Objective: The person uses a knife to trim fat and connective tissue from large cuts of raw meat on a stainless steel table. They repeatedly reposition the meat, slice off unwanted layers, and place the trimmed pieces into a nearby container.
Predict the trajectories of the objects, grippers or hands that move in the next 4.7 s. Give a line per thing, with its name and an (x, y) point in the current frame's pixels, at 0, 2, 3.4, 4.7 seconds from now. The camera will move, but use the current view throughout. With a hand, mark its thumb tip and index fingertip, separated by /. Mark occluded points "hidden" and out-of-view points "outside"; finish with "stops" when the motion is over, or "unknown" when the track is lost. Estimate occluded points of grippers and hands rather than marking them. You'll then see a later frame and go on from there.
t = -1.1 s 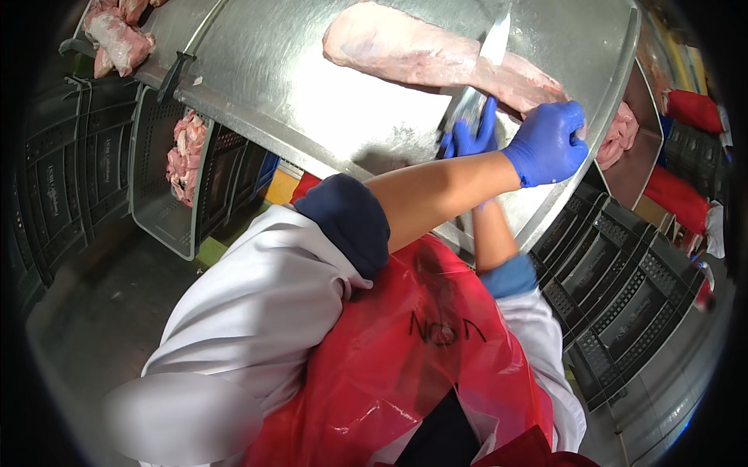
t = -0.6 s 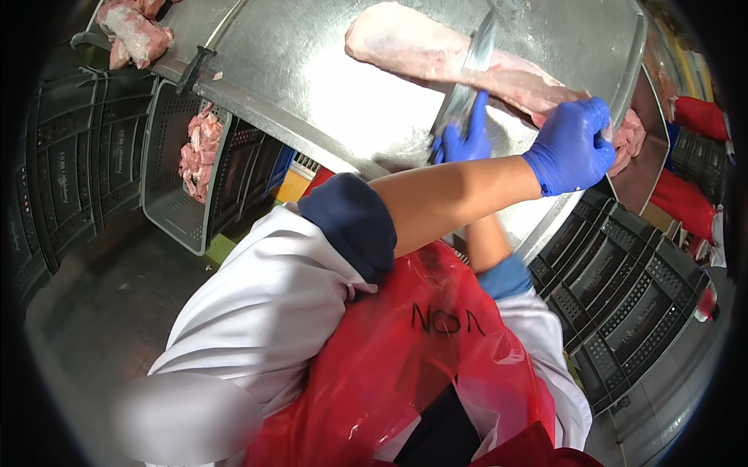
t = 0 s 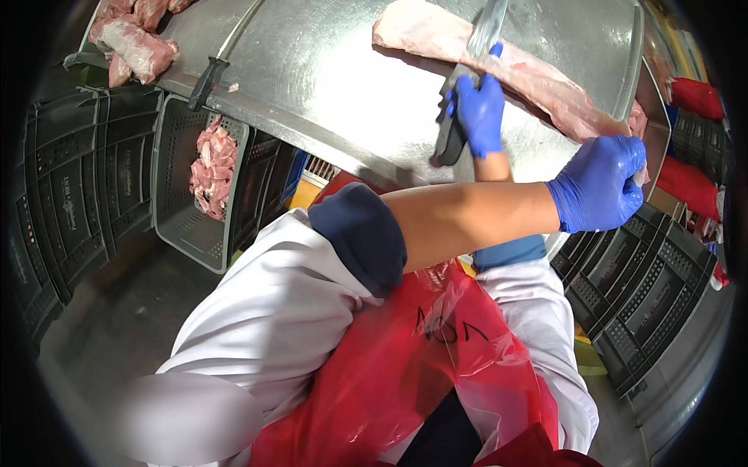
large black-handled knife: (470, 72) (432, 191) (526, 103) (509, 85)
long pink pork loin: (479, 56) hidden (517, 67) (487, 53)
right hand: (457, 90)/(482, 64) (407, 112)/(402, 91) (521, 100)/(547, 98) (506, 80)/(536, 79)

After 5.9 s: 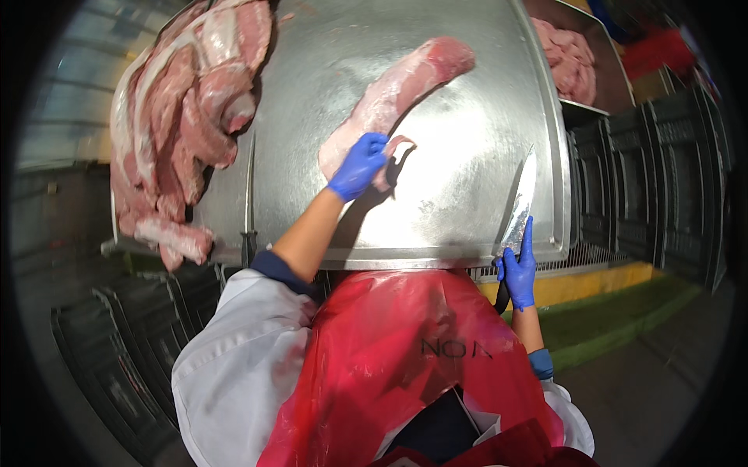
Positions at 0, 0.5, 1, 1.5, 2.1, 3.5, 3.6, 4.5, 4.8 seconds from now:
large black-handled knife: (515, 228) (460, 104) (429, 91) (415, 127) (415, 149) (429, 196) (459, 198) (395, 117) (401, 146)
thin sliver of red meat: (392, 154) (244, 316) hidden hidden hidden hidden hidden hidden hidden
left hand: (386, 157)/(387, 144) (239, 320)/(236, 316) (362, 155)/(339, 134) (369, 174)/(349, 149) (370, 180)/(351, 143) (364, 178)/(350, 144) (366, 156)/(344, 131) (371, 113)/(364, 120) (374, 109)/(368, 119)
right hand: (507, 250)/(530, 220) (465, 120)/(468, 85) (430, 106)/(437, 71) (419, 144)/(419, 106) (421, 170)/(420, 130) (441, 209)/(433, 171) (464, 212)/(462, 172) (399, 130)/(396, 95) (408, 162)/(397, 128)

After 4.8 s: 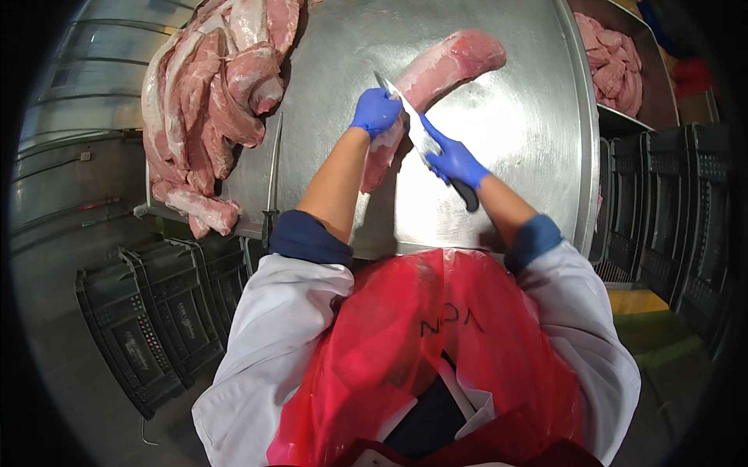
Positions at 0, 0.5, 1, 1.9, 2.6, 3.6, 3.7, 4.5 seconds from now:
large black-handled knife: (424, 140) (412, 135) (420, 181) (375, 176) (402, 168) (470, 72) (469, 71) (462, 65)
long pink pork loin: (415, 85) (412, 92) (412, 92) (412, 92) (412, 92) (420, 89) (419, 87) (427, 96)
pale strip of fat and membrane: (395, 103) (393, 104) (378, 118) (326, 130) (637, 131) hidden hidden hidden
left hand: (400, 100)/(393, 109) (394, 98)/(392, 103) (382, 93)/(382, 97) (314, 119)/(314, 120) (666, 204)/(667, 201) (416, 126)/(406, 94) (417, 125)/(406, 94) (435, 55)/(427, 59)
right hand: (429, 157)/(422, 121) (417, 142)/(409, 105) (430, 189)/(418, 151) (376, 182)/(369, 145) (402, 184)/(396, 166) (468, 85)/(475, 54) (468, 84)/(475, 53) (461, 74)/(467, 46)

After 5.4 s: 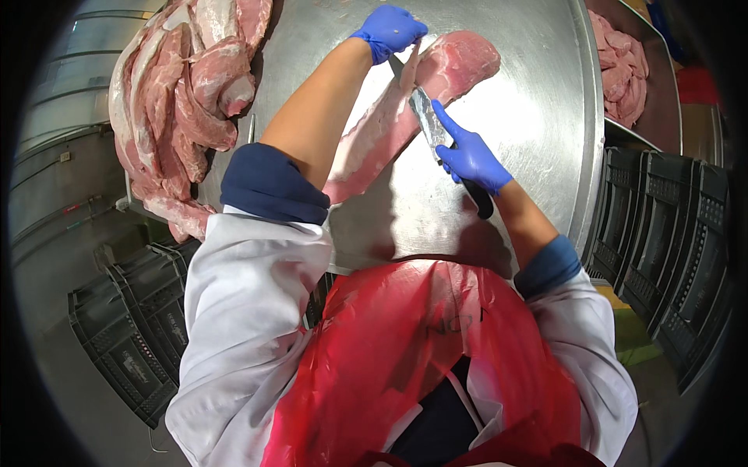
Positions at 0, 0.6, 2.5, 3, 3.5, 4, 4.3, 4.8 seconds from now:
large black-handled knife: (435, 134) (411, 152) (344, 173) (337, 208) (468, 191) (485, 88) (467, 89) (537, 164)
long pink pork loin: (397, 114) (397, 114) (397, 114) (397, 114) (397, 114) (408, 124) (399, 152) (430, 131)
long ragged strip of fat: (410, 65) (406, 78) (237, 222) (234, 217) (667, 266) hidden hidden hidden
left hand: (422, 32)/(414, 37) (418, 32)/(413, 32) (76, 123)/(90, 122) unknown
right hand: (438, 137)/(433, 96) (415, 165)/(409, 119) (351, 190)/(346, 151) (345, 223)/(329, 178) (463, 214)/(473, 166) (484, 97)/(497, 57) (461, 87)/(463, 57) (528, 184)/(555, 134)

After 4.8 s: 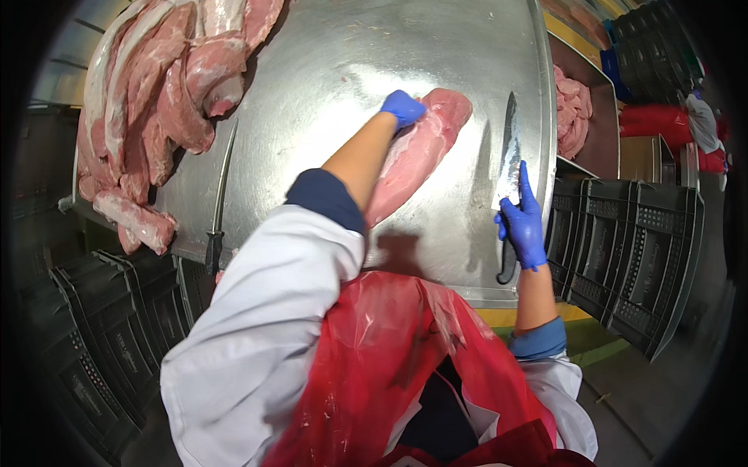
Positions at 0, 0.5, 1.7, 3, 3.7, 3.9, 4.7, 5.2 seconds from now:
large black-handled knife: (508, 187) (439, 151) (420, 173) (364, 212) (431, 182) (436, 209) (493, 275) (516, 301)
long pink pork loin: (411, 158) (402, 161) (395, 173) (395, 173) (394, 180) (402, 187) (479, 149) (402, 138)
narrow pink strip of trimming: hidden (410, 108) (415, 118) (556, 254) hidden hidden hidden hidden
left hand: (422, 111)/(411, 112) (414, 108)/(408, 114) (440, 80)/(439, 81) (563, 265)/(579, 228) (383, 202)/(368, 182) (393, 215)/(384, 195) (433, 95)/(463, 95) (405, 143)/(386, 107)
right hand: (502, 203)/(524, 164) (439, 153)/(439, 117) (415, 173)/(414, 138) (367, 226)/(364, 194) (444, 191)/(419, 161) (449, 215)/(429, 182) (493, 290)/(505, 263) (505, 315)/(528, 298)

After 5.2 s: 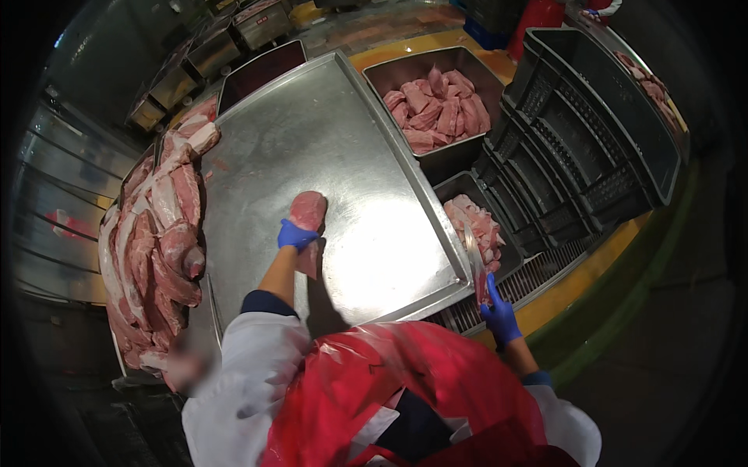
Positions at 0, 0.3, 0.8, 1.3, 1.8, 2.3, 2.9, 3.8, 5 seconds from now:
large black-handled knife: (482, 286) (475, 278) (395, 253) (397, 264) (384, 274) (390, 275) (448, 285) (324, 184) (304, 198)
long pink pork loin: (306, 231) (323, 196) hidden hidden hidden hidden hidden hidden hidden
fat-covered pork loin: hidden hidden (125, 262) (132, 254) (129, 257) (136, 268) (265, 276) (285, 242) (280, 233)
left hand: (313, 233)/(289, 218) (317, 179)/(330, 174) (186, 266)/(173, 264) (156, 306)/(141, 304) (155, 300)/(143, 305) (173, 282)/(159, 285) (289, 281)/(254, 259) (295, 216)/(254, 208) (281, 215)/(259, 196)
right hand: (482, 305)/(490, 275) (475, 297)/(481, 265) (407, 266)/(397, 235) (404, 275)/(397, 243) (388, 289)/(396, 264) (403, 288)/(391, 260) (453, 299)/(455, 266) (323, 190)/(327, 165) (294, 193)/(289, 176)

